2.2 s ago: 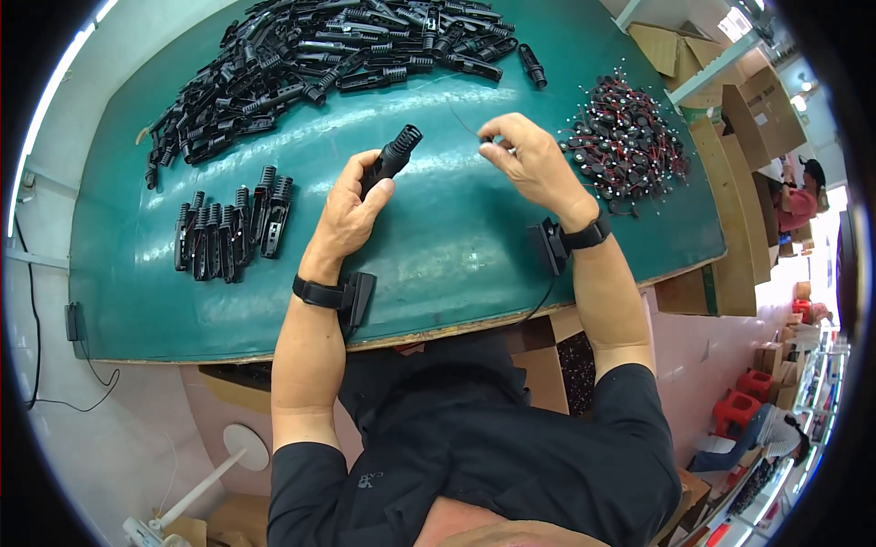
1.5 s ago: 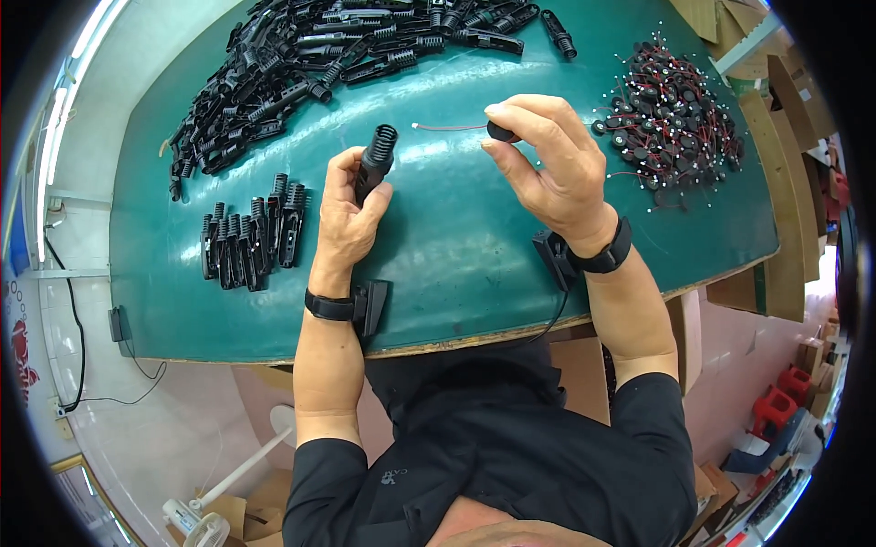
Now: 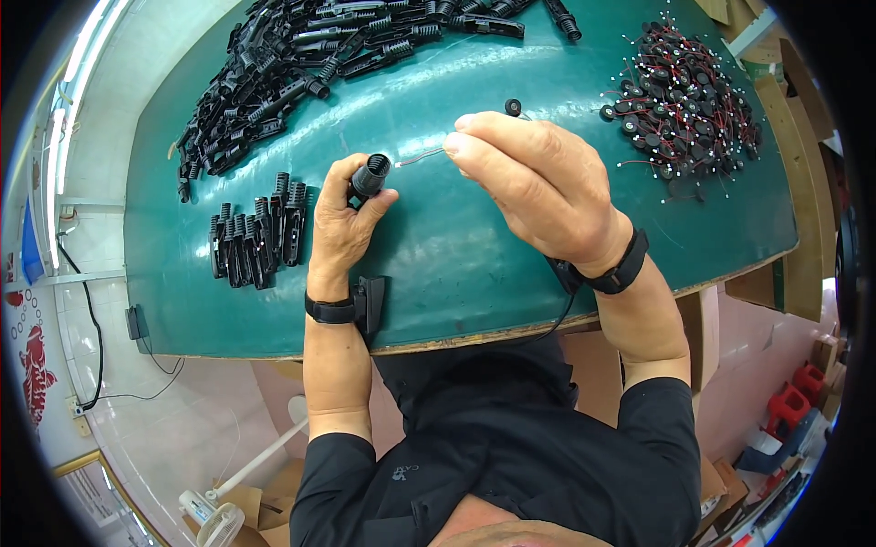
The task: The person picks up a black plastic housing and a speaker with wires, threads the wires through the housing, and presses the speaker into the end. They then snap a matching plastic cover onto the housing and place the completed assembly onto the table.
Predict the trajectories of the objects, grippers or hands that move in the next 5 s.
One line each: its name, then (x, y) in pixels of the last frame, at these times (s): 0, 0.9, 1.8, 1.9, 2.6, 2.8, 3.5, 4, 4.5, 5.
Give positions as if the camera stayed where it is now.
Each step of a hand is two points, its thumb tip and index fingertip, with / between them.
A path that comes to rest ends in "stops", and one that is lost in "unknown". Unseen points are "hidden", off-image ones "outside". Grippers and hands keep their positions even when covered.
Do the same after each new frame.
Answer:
black ribbed plastic housing: (367, 179) (372, 189) (376, 191) (378, 191) (390, 191) (392, 195) (395, 199) (390, 203) (380, 201) (369, 200)
left hand: (395, 194)/(374, 166) (408, 193)/(385, 157) (413, 193)/(391, 157) unknown
right hand: (478, 161)/(459, 148) (456, 224)/(433, 202) (447, 251)/(431, 237) (448, 249)/(431, 235) (431, 190)/(419, 174) (426, 174)/(416, 161) (432, 197)/(412, 172) (424, 202)/(405, 174) (412, 210)/(387, 167) (399, 232)/(377, 158)

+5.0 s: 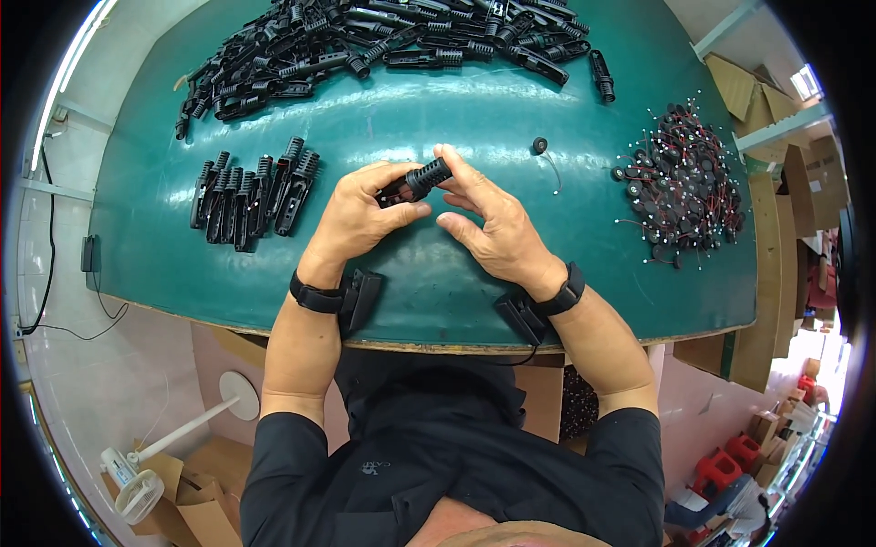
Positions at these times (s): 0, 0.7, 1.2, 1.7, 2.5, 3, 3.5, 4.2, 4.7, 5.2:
black ribbed plastic housing: (415, 183) (439, 207) (436, 201) (432, 207) (331, 190) (321, 179) stops
black ribbed plastic housing: (424, 59) (424, 59) (424, 59) (424, 59) (424, 59) (424, 59) (417, 78) (421, 172) (400, 170) (405, 180)
round black speaker with wires: (539, 145) (539, 145) (539, 145) (539, 145) (539, 145) hidden hidden (547, 146) (550, 120) (451, 233)
left hand: (427, 213)/(424, 172) (446, 231)/(455, 190) (458, 233)/(460, 205) (465, 250)/(465, 221) (337, 230)/(325, 191) (351, 215)/(339, 181) (350, 189)/(336, 148) (395, 217)/(391, 179) (411, 199)/(401, 161) (431, 198)/(414, 161)
right hand: (440, 221)/(445, 145) (428, 252)/(466, 127) (430, 256)/(478, 127) (448, 275)/(488, 137) (548, 160)/(570, 132) (441, 124)/(443, 91) (419, 98)/(418, 78) (529, 159)/(544, 139) (538, 134)/(546, 106) (471, 228)/(477, 225)

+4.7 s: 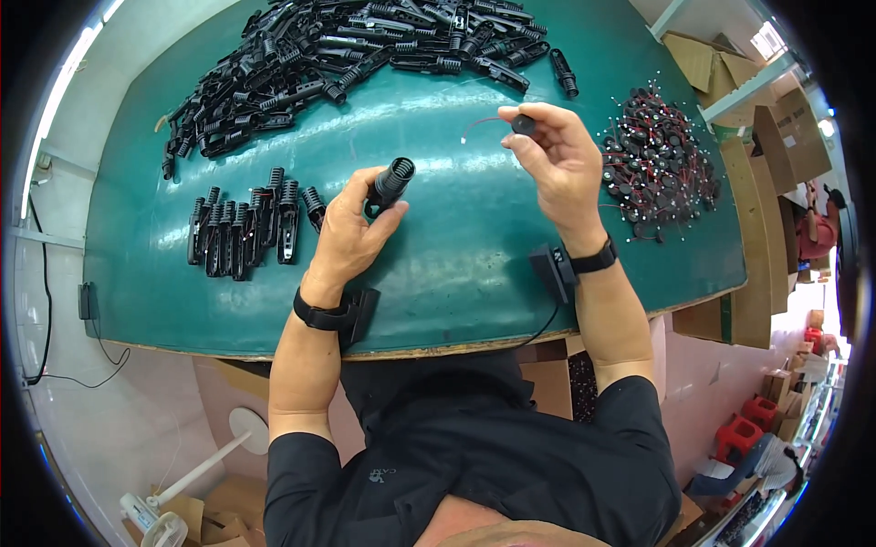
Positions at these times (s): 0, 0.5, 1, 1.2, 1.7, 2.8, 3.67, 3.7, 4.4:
black ribbed plastic housing: (389, 187) (394, 195) (389, 214) (387, 216) (387, 217) (392, 219) (410, 197) stops
round black speaker with wires: (523, 124) (447, 236) hidden hidden hidden hidden (460, 177) stops
left hand: (406, 210)/(393, 176) (423, 207)/(405, 175) (426, 208)/(408, 175) (427, 207)/(410, 174) (425, 208)/(410, 174) (422, 208)/(411, 176) (417, 212)/(412, 168) (417, 212)/(411, 168) (414, 216)/(408, 177)
right hand: (514, 138)/(518, 112) (465, 225)/(470, 220) (459, 241)/(463, 238) (460, 242)/(462, 240) (461, 244)/(461, 240) (459, 233)/(462, 228) (464, 185)/(457, 158) stops

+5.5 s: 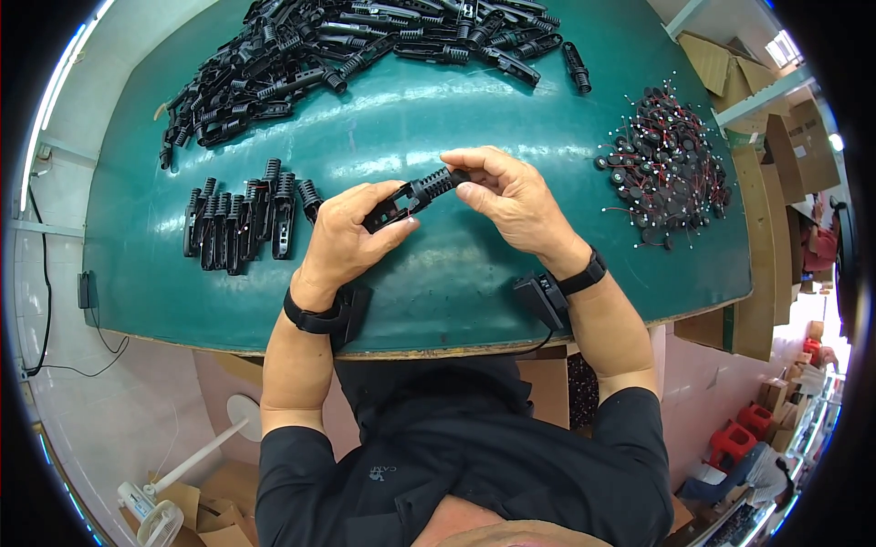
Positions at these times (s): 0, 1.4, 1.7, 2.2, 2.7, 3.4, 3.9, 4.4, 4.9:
black ribbed plastic housing: hidden (413, 204) (411, 198) (393, 183) (396, 187) (431, 208) (435, 209) (443, 219) (439, 220)
right hand: (460, 188)/(446, 165) (455, 204)/(448, 174) (451, 202)/(447, 159) (426, 223)/(436, 135) (431, 231)/(441, 137) (438, 251)/(457, 125) (436, 254)/(469, 123) (450, 260)/(475, 125) (451, 270)/(474, 138)

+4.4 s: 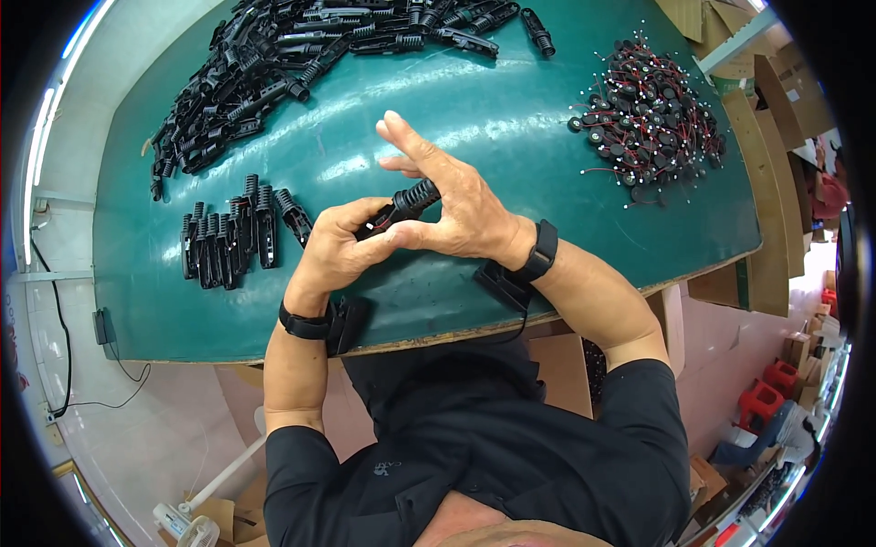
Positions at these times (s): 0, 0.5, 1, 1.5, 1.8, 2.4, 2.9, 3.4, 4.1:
black ribbed plastic housing: (401, 208) (396, 208) (396, 210) (401, 211) (340, 192) (295, 197) (294, 214) stops
black ribbed plastic housing: (467, 42) (467, 42) (467, 42) (467, 42) (467, 42) (467, 42) (457, 50) (402, 184) (377, 193)
left hand: (402, 235)/(399, 212) (404, 239)/(401, 215) (412, 249)/(412, 229) (418, 243)/(409, 225) (354, 217)/(333, 201) (296, 229)/(268, 194) (291, 241)/(252, 195) (390, 221)/(362, 168) (369, 200)/(362, 172)
right hand: (386, 250)/(393, 110) (392, 259)/(394, 123) (442, 258)/(434, 98) (427, 278)/(421, 114) (542, 121)/(478, 72) (514, 60)/(495, 60) (462, 61)/(472, 47) (427, 222)/(425, 192) (544, 131)/(536, 117)

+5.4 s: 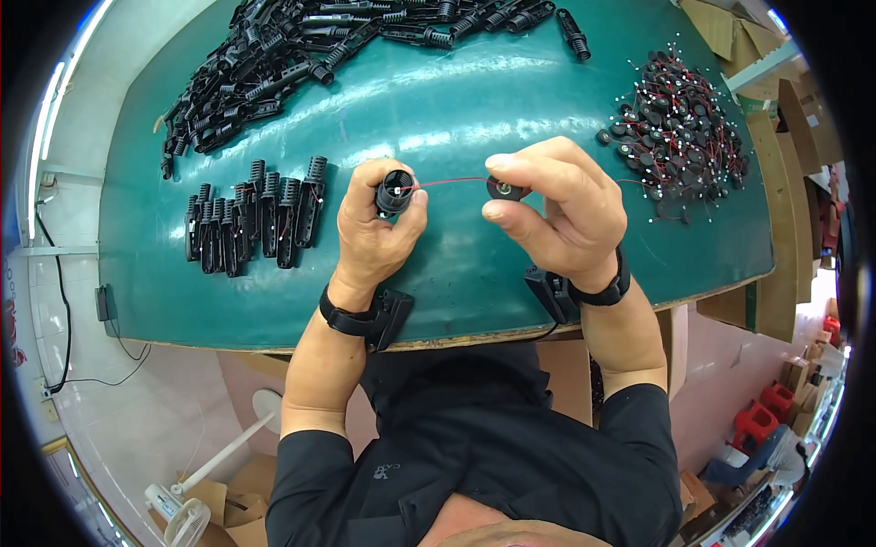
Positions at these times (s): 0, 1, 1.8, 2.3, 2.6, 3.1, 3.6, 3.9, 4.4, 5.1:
black ribbed plastic housing: (394, 193) (403, 202) (432, 191) (425, 188) (424, 189) (428, 191) (434, 196) (428, 191) (414, 182) (440, 199)
round black speaker with wires: (508, 187) (482, 210) (470, 169) (457, 165) (457, 164) (462, 172) (469, 177) (462, 170) hidden hidden
left hand: (421, 194)/(404, 171) (435, 193)/(421, 175) (448, 207)/(438, 169) (440, 208)/(419, 167) (438, 207)/(422, 168) (440, 212)/(429, 171) (446, 216)/(436, 175) (443, 214)/(430, 172) (435, 203)/(418, 166) (455, 223)/(447, 181)
right hand: (479, 207)/(493, 157) (465, 219)/(470, 189) (453, 178)/(458, 160) (451, 179)/(443, 148) (453, 176)/(442, 149) (465, 182)/(456, 159) (472, 186)/(463, 166) (467, 184)/(453, 156) (443, 201)/(432, 137) (426, 240)/(445, 103)

